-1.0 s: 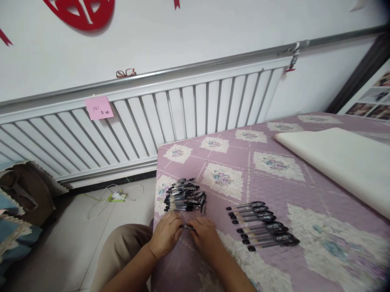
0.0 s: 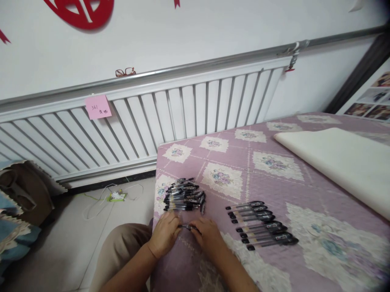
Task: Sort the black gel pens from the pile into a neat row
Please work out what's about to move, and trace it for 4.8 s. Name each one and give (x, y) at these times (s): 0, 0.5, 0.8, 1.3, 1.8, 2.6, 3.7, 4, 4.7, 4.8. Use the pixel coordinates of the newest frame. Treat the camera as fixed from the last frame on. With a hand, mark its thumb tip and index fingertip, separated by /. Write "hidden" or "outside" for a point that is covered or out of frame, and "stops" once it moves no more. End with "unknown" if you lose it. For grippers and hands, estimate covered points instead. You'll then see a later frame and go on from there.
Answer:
black gel pen: (183, 225) (185, 224) (184, 226) (192, 226) (251, 219) (265, 227) stops
left hand: (179, 226)/(180, 227) (182, 225)/(185, 221) (181, 227)/(183, 223) (182, 228)/(185, 220) (183, 229)/(185, 221) (183, 230)/(185, 222) (184, 229)/(185, 221) (183, 229)/(185, 221) (181, 224)/(182, 212) (181, 223)/(183, 211)
right hand: (193, 228)/(189, 227) (194, 227)/(190, 225) (194, 228)/(190, 227) (205, 227)/(201, 223) (266, 216)/(263, 210) (278, 218)/(278, 213) (276, 223)/(268, 219) (275, 222)/(272, 215) (221, 220)/(216, 209) (208, 223)/(204, 210)

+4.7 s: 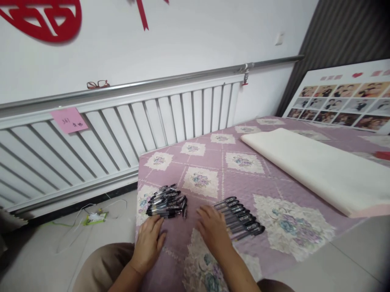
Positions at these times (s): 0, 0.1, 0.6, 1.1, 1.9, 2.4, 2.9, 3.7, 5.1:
black gel pen: (161, 215) (161, 215) (164, 222) (163, 230) (163, 234) (163, 235) (168, 238) stops
black gel pen: hidden hidden (164, 216) (164, 219) (166, 224) stops
left hand: (163, 232)/(164, 219) (164, 231)/(165, 218) (162, 231)/(164, 220) (164, 233)/(166, 225) (165, 235)/(169, 231) (165, 236)/(170, 232) (170, 238)/(174, 235) stops
right hand: (200, 220)/(196, 210) (189, 225)/(185, 214) (186, 219)/(184, 219) (181, 224)/(177, 225) (187, 225)/(185, 226) (188, 224)/(184, 222) (188, 226)/(188, 230) (189, 235)/(184, 234) (183, 235)/(184, 240)

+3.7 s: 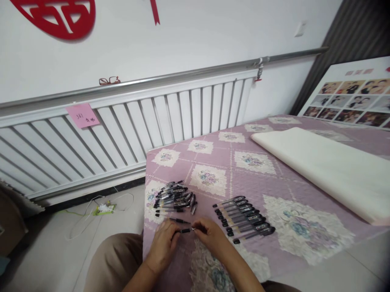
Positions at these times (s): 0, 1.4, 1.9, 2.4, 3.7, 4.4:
pen cap: (194, 208) (194, 208) (194, 208) (194, 208) (195, 212) (202, 220)
right hand: (197, 231)/(192, 230) (191, 230)/(191, 235) (191, 232)/(190, 231) (190, 230)/(191, 233) (198, 217)/(196, 211) (200, 225)/(199, 220)

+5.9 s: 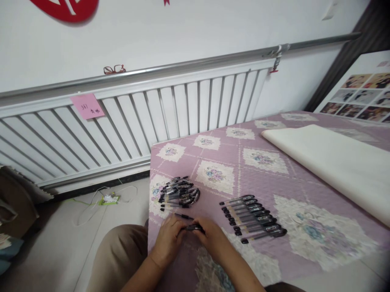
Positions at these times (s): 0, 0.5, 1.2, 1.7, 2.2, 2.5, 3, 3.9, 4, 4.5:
black gel pen: (186, 228) (187, 228) (232, 203) (235, 196) stops
pen cap: (197, 227) (197, 227) (252, 199) (245, 195) stops
left hand: (185, 230)/(189, 228) (185, 231)/(189, 226) (206, 211)/(209, 211) (228, 196)/(228, 199) (206, 221)/(211, 217) (179, 237)/(185, 233) (176, 237)/(185, 230) (181, 219)/(184, 219) stops
right hand: (197, 231)/(192, 228) (196, 230)/(192, 226) (255, 204)/(250, 202) (279, 205)/(271, 205) (261, 203)/(254, 202) (227, 210)/(222, 210) (202, 220)/(199, 218) (199, 209)/(196, 208) (198, 207)/(194, 206) (196, 206)/(193, 205)

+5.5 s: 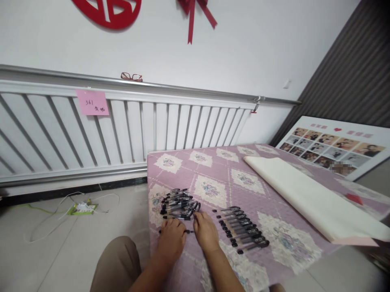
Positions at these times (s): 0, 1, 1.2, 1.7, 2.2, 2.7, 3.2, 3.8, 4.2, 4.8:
right hand: (198, 220)/(193, 214) (204, 223)/(201, 219) (201, 228)/(198, 226) (199, 232)/(195, 231) (202, 229)/(199, 228) (200, 233)/(199, 232) (198, 236)/(196, 235) (196, 239)/(194, 235) (194, 237)/(194, 239) (193, 234)/(191, 241)

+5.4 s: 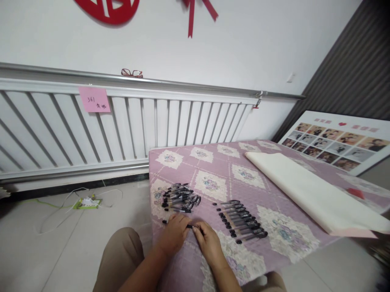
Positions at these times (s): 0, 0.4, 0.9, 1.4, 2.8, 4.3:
black gel pen: (180, 225) (181, 225) (185, 224) (186, 223) (188, 223) (187, 219)
right hand: (195, 227)/(193, 229) (195, 229)/(191, 226) (197, 225)/(195, 229) (198, 226)/(197, 222) (201, 223)/(200, 224) (205, 221)/(202, 220)

